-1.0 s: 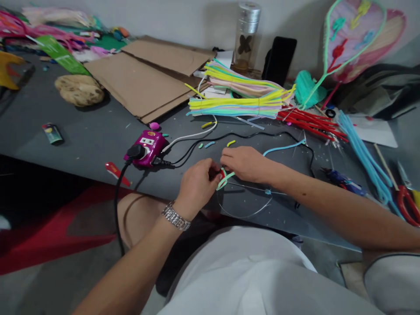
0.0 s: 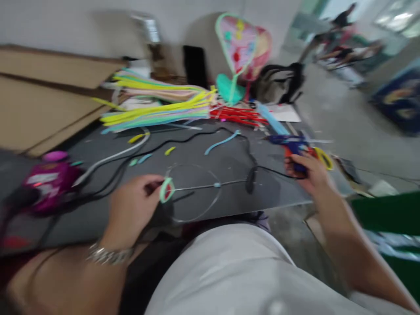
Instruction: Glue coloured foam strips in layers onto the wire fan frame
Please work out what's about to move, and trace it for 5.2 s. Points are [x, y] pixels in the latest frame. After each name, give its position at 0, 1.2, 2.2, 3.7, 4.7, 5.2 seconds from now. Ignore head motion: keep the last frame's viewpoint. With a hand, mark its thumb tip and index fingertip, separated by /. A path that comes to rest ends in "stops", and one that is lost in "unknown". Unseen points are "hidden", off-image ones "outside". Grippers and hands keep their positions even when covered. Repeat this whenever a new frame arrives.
round wire fan frame: [190, 188] [185, 182] stops
light green fuzzy strip: [165, 190] [175, 190] stops
blue hot glue gun: [293, 149] [208, 189] [205, 190] [205, 190] [205, 188] [203, 186]
right hand: [289, 152]/[287, 156] [203, 182]/[204, 183] [198, 178]/[203, 180] [197, 176]/[203, 180] [200, 176]/[202, 181] [196, 181]/[196, 181]

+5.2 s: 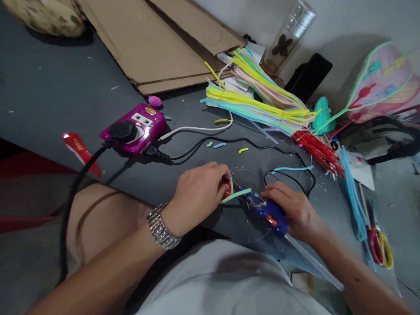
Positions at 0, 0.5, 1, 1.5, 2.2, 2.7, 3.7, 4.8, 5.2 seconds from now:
round wire fan frame: [248, 195] [248, 206] stops
blue hot glue gun: [268, 214] [273, 194] [269, 190] [268, 189] [270, 187] [269, 183] [269, 184] [255, 239] [250, 240]
left hand: [223, 184]/[227, 183] [224, 184]/[224, 186] [224, 186]/[221, 186] [223, 186]/[218, 188] [222, 185]/[219, 188] [223, 186]/[220, 187] [222, 185]/[219, 187] [226, 195]/[227, 193] [225, 193]/[228, 194]
right hand: [267, 206]/[263, 203] [265, 210]/[268, 213] [262, 206]/[276, 214] [260, 204]/[270, 211] [261, 205]/[273, 212] [261, 202]/[275, 206] [263, 202]/[273, 207] [263, 241]/[260, 242] [261, 238]/[256, 237]

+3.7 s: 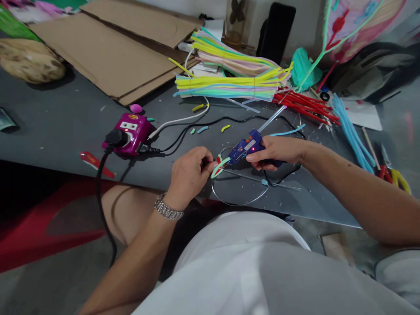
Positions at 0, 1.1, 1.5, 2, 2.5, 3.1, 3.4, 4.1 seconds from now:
blue hot glue gun: [248, 147] [249, 197] [245, 199] [243, 197] [241, 197] [240, 197] [243, 196] [247, 190]
left hand: [213, 162]/[210, 164] [218, 169]/[219, 168] [217, 168]/[220, 168] [217, 166]/[218, 170] [214, 167]/[217, 169] [216, 167]/[219, 168] [220, 167]/[219, 171] [217, 176]/[213, 181]
right hand: [243, 163]/[259, 167] [255, 196]/[255, 199] [253, 195]/[252, 197] [255, 187]/[254, 195] [255, 187]/[253, 195] [255, 186]/[253, 194] [255, 186]/[254, 192] [244, 197]/[253, 197]

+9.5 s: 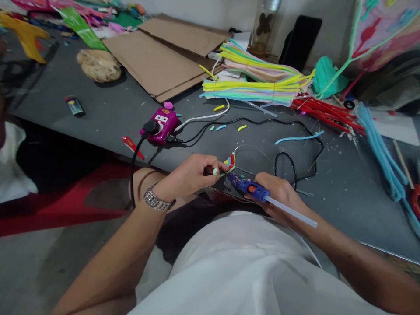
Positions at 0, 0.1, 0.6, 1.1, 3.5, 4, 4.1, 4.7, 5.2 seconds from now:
round wire fan frame: [249, 171] [249, 172] [249, 172] [250, 172] [259, 175] [255, 175] [254, 175] [249, 174] [249, 175]
light green fuzzy strip: [221, 172] [222, 172] [222, 173] [222, 172] [232, 171] [230, 171] [229, 171] [226, 171] [225, 171]
blue hot glue gun: [251, 188] [252, 188] [251, 190] [252, 187] [353, 183] stops
thin wooden stick: [403, 163] [403, 163] [403, 163] [403, 163] hidden hidden hidden [336, 117] [239, 118]
left hand: [220, 177]/[216, 179] [220, 177]/[216, 180] [219, 177]/[215, 180] [219, 177]/[215, 180] [230, 162]/[239, 161] unknown
right hand: [251, 191]/[258, 195] [252, 190]/[258, 195] [253, 192]/[257, 195] [250, 191]/[260, 195] [407, 132]/[404, 136] [384, 160]/[391, 161] [377, 162]/[382, 162] [323, 129]/[327, 135] [229, 138]/[238, 140]

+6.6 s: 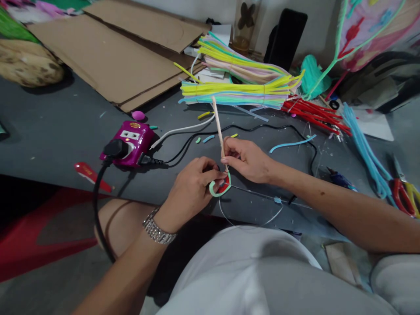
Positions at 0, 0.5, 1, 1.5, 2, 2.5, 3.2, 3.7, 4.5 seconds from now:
light green fuzzy strip: [219, 193] [219, 193] [220, 193] [221, 192] [224, 191] [225, 193] [233, 188] [237, 178] hidden
thin wooden stick: [220, 134] [232, 134] [230, 139] [252, 144] [259, 162] [252, 175] [250, 161] [268, 158] [274, 212]
left hand: [220, 179]/[225, 177] [220, 179]/[225, 177] [219, 179]/[225, 177] [221, 180]/[225, 177] [226, 180]/[224, 176] [225, 178]/[224, 176] [235, 193]/[232, 196] [235, 190]/[233, 192] [231, 184]/[234, 189]
right hand: [222, 160]/[229, 162] [226, 160]/[234, 162] [226, 162]/[232, 167] [233, 164]/[236, 168] [239, 180]/[239, 186] [235, 187]/[236, 193] [237, 182]/[238, 190] [243, 177]/[245, 180] [239, 205]/[233, 208]

